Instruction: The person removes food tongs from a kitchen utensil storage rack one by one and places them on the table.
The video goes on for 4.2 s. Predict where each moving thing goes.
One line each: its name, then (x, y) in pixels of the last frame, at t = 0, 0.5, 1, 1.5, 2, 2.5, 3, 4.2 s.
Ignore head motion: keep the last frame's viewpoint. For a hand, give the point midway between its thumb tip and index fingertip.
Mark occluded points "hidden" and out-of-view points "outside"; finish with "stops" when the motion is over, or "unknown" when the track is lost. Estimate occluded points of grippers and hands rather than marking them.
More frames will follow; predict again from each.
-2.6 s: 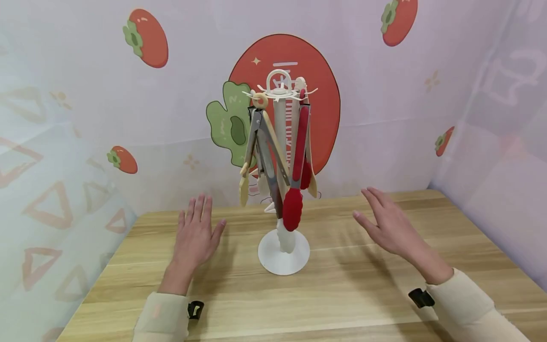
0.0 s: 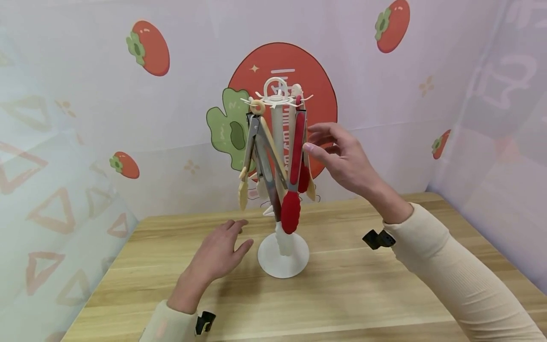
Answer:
red silicone-tipped tongs: (296, 169) (296, 169) (296, 171) (297, 171) (304, 172) (307, 170) (316, 167) (359, 217)
left hand: (245, 233) (243, 234) (239, 231) (232, 226) (225, 212) (225, 201) (223, 198) (225, 186)
right hand: (305, 140) (297, 138) (292, 143) (293, 143) (298, 138) (301, 136) (313, 131) (348, 191)

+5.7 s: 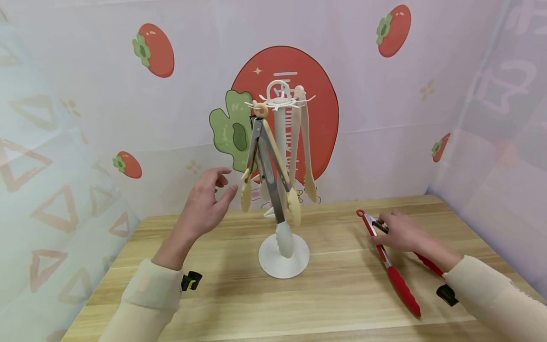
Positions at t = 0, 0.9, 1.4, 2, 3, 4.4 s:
left hand: (228, 180) (227, 177) (229, 174) (232, 164) (254, 154) (264, 152)
right hand: (371, 236) (373, 243) (373, 245) (366, 236) (347, 223) (338, 228)

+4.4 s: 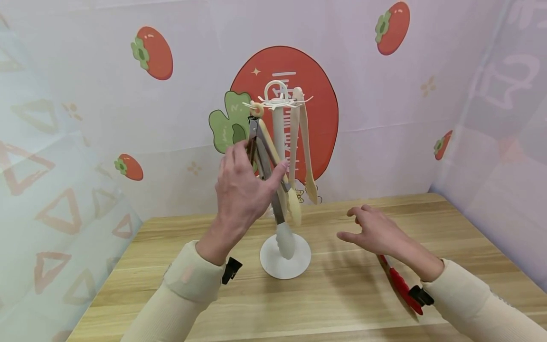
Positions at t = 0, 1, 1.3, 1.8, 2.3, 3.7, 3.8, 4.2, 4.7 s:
steel tongs with pale yellow tips: (275, 158) (261, 166) (259, 174) (256, 186) (243, 196) (212, 227) (211, 229) (207, 239) (206, 242)
left hand: (263, 152) (249, 159) (249, 168) (246, 179) (231, 187) (198, 212) (196, 215) (192, 222) (192, 228)
right hand: (339, 228) (332, 205) (327, 194) (318, 180) (313, 171) (302, 160) (302, 160) (299, 161) (296, 161)

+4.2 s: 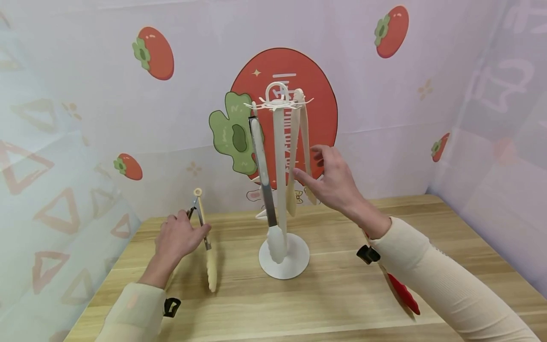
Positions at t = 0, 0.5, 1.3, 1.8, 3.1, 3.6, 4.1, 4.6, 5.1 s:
steel tongs with pale yellow tips: (206, 238) (205, 242) (207, 244) (206, 251) (203, 260) stops
left hand: (192, 222) (191, 227) (193, 233) (193, 240) (193, 248) (194, 248) (196, 240) (208, 226) (215, 221)
right hand: (299, 162) (296, 162) (293, 161) (292, 163) (292, 159) (292, 157) (291, 155) (294, 153) (295, 149)

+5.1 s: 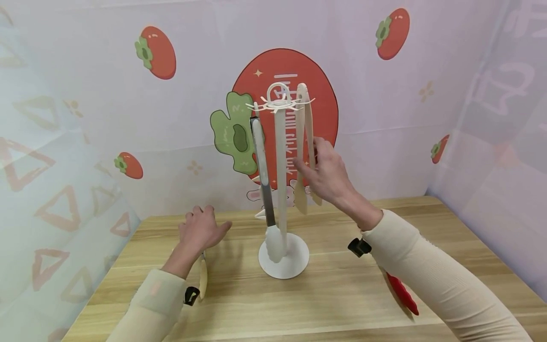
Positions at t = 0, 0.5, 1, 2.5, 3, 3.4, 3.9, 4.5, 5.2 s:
beige plastic tongs: (307, 147) (308, 148) (313, 151) (334, 184) (338, 208) (339, 222) (341, 235) (342, 243) (343, 255)
left hand: (215, 221) (217, 220) (216, 221) (219, 205) (225, 198) (229, 191) (235, 183) (240, 174) (245, 166)
right hand: (296, 150) (299, 152) (303, 156) (330, 185) (335, 207) (336, 220) (336, 230) (339, 235) (341, 247)

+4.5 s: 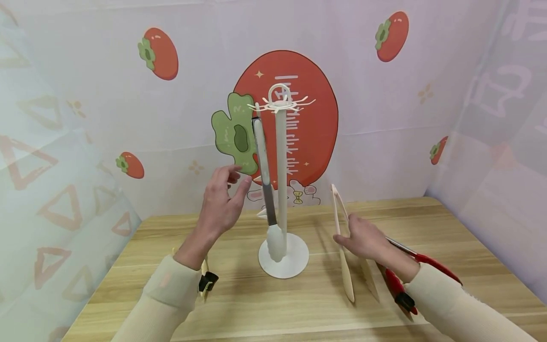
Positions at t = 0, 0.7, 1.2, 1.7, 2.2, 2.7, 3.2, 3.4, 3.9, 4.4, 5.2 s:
beige plastic tongs: (342, 242) (343, 254) (344, 257) (344, 260) (344, 260) (346, 266) stops
steel tongs with white tips: (267, 184) (267, 184) (267, 184) (267, 184) (267, 184) (267, 185) (267, 184) (267, 184) (263, 180) (256, 177) (246, 196)
left hand: (242, 173) (246, 166) (253, 163) (255, 162) (257, 159) (262, 157) (263, 158) (262, 158) (257, 154) (248, 151) (232, 171)
right hand: (339, 235) (341, 247) (341, 251) (341, 254) (341, 253) (339, 246) (334, 247) (332, 248) (327, 246) (323, 243) (321, 242)

